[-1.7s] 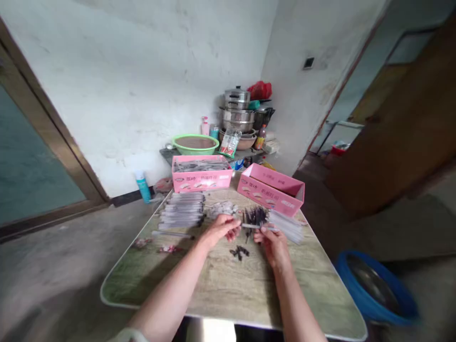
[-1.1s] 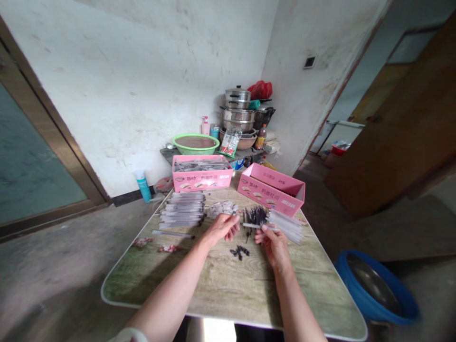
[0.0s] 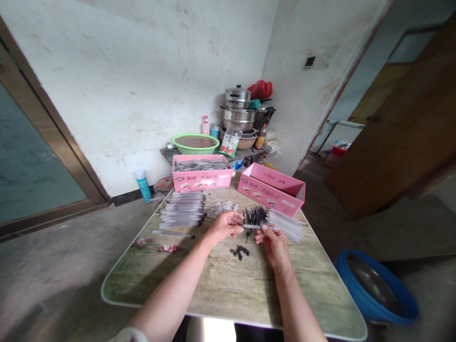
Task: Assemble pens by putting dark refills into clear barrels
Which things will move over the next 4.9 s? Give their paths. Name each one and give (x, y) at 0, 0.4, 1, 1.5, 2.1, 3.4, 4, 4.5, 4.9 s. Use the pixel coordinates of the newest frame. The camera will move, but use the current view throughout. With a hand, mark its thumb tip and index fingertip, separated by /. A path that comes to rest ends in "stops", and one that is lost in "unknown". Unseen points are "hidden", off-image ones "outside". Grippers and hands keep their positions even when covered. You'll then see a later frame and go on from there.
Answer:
clear pen barrel: (257, 227) (257, 228) (264, 233) (267, 237) (245, 230) (245, 230) (251, 226) (247, 229) (246, 229)
small clear pen tip: hidden hidden hidden hidden (233, 217) (234, 218) (235, 228) (235, 221) (235, 219)
left hand: (246, 230)/(243, 222) (244, 225)/(240, 227) (220, 218)/(223, 219) (224, 223)/(227, 223) (234, 216)/(235, 215) (237, 219)/(237, 215) (236, 234)/(240, 230) (236, 226)/(237, 226) (233, 219)/(235, 218)
right hand: (263, 226)/(263, 228) (263, 226)/(263, 228) (268, 225)/(266, 227) (270, 224)/(264, 220) (249, 234)/(245, 228) (248, 234)/(242, 229) (254, 229)/(249, 224) (250, 233)/(246, 227) (249, 233)/(244, 228)

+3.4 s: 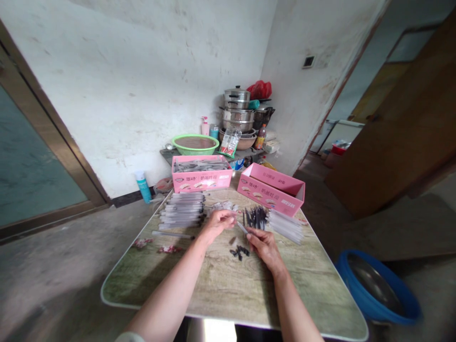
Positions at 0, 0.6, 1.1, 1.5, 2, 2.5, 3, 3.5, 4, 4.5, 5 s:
clear pen barrel: (245, 231) (251, 226) (247, 229) (246, 229) (244, 232) (243, 231) (172, 199) (166, 199) hidden hidden hidden
small clear pen tip: (234, 219) (235, 229) (235, 222) (235, 220) (237, 225) hidden hidden hidden hidden hidden hidden
left hand: (237, 219)/(238, 216) (236, 235)/(240, 231) (236, 226)/(238, 226) (234, 220)/(235, 218) (241, 223)/(241, 224) (240, 220)/(242, 221) (175, 197)/(177, 194) (168, 201)/(167, 196) (195, 200)/(199, 195) (252, 238)/(248, 237) (245, 235)/(243, 238)
right hand: (248, 235)/(242, 229) (254, 229)/(249, 224) (250, 233)/(246, 227) (249, 233)/(245, 228) (247, 234)/(242, 236) (250, 233)/(244, 233) (267, 226)/(262, 233) (285, 236)/(285, 233) (280, 235)/(280, 238) (280, 226)/(277, 231) (279, 226)/(278, 234)

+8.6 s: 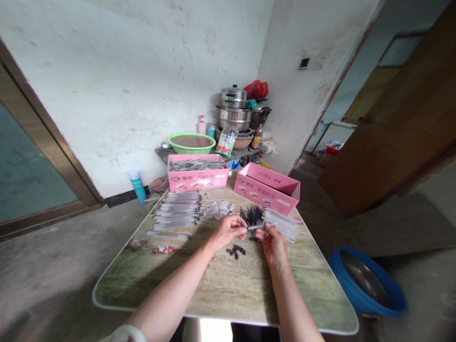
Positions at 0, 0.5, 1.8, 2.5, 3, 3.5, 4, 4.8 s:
clear pen barrel: (259, 227) (258, 227) (258, 226) (259, 226) (257, 228) (261, 235) (251, 228) (241, 234)
small clear pen tip: hidden hidden hidden hidden hidden hidden (225, 206) (235, 225)
left hand: (249, 230)/(246, 228) (249, 229)/(245, 228) (248, 229)/(243, 231) (246, 225)/(243, 231) (248, 234)/(245, 235) (211, 214)/(213, 213) (226, 210)/(225, 208) (240, 220)/(236, 220)
right hand: (265, 224)/(268, 226) (264, 224)/(267, 226) (263, 224)/(266, 226) (264, 224)/(266, 227) (262, 223)/(263, 228) (264, 223)/(261, 223) (252, 226)/(246, 226) (241, 233)/(239, 242)

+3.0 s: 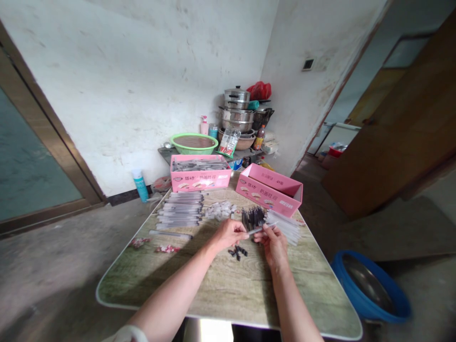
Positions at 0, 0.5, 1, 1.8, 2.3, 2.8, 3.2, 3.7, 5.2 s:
clear pen barrel: (259, 229) (263, 237) (253, 229) (243, 235) (248, 237) (249, 228) (253, 229) (253, 228) (258, 229)
small clear pen tip: hidden hidden (227, 207) (237, 226) (242, 225) hidden hidden hidden hidden
left hand: (250, 235)/(247, 237) (213, 214)/(214, 214) (228, 210)/(227, 208) (242, 221)/(238, 221) (246, 223)/(243, 222) (182, 194)/(181, 192) (165, 197)/(162, 196) (163, 200)/(160, 197) (190, 204)/(194, 201)
right hand: (264, 225)/(265, 229) (266, 224)/(263, 224) (254, 228)/(248, 227) (243, 234)/(241, 243) (250, 233)/(243, 241) (255, 227)/(249, 230) (256, 226)/(250, 231) (258, 226)/(252, 229) (262, 225)/(255, 229)

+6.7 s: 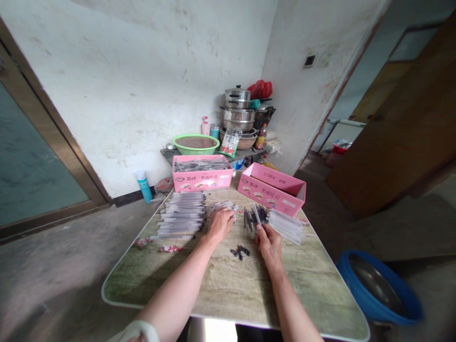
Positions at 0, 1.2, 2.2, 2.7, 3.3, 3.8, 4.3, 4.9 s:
clear pen barrel: (259, 221) (249, 231) (242, 224) (243, 222) (192, 188) (176, 190) (172, 197) hidden
left hand: (234, 219)/(237, 215) (230, 207)/(229, 206) (237, 211)/(232, 214) (238, 210)/(235, 212) (194, 192)/(194, 182) (179, 192)/(176, 185) (175, 197)/(171, 194) (172, 202)/(171, 195)
right hand: (259, 226)/(256, 236) (247, 233)/(244, 240) (249, 231)/(248, 242) (251, 229)/(247, 238) (253, 229)/(250, 237) (254, 229)/(251, 237) (255, 229)/(252, 235) (282, 236)/(281, 233)

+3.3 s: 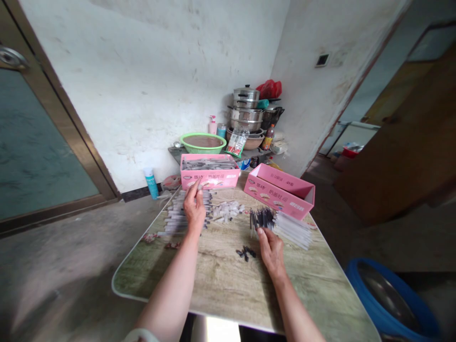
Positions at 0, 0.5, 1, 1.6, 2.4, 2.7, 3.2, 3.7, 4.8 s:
clear pen barrel: (200, 186) (185, 188) (180, 195) hidden hidden hidden hidden hidden hidden
clear pen barrel: hidden hidden hidden (289, 238) (282, 235) (279, 237) (274, 235) (273, 233) (285, 231)
dark pen refill: hidden hidden hidden hidden hidden (251, 222) (250, 218) (244, 221) (257, 232)
left hand: (203, 191)/(202, 181) (188, 190)/(185, 183) (182, 195)/(179, 191) (179, 200)/(179, 193) (218, 206)/(223, 205) (223, 210)/(227, 211) (252, 239)/(253, 236) (237, 228)/(243, 225) (247, 238)/(250, 230)
right hand: (260, 230)/(257, 238) (261, 231)/(258, 239) (262, 231)/(258, 237) (289, 240)/(289, 236) (287, 228)/(287, 236) (284, 228)/(284, 232) (281, 225)/(281, 230) (277, 227)/(278, 226) (292, 229)/(296, 232)

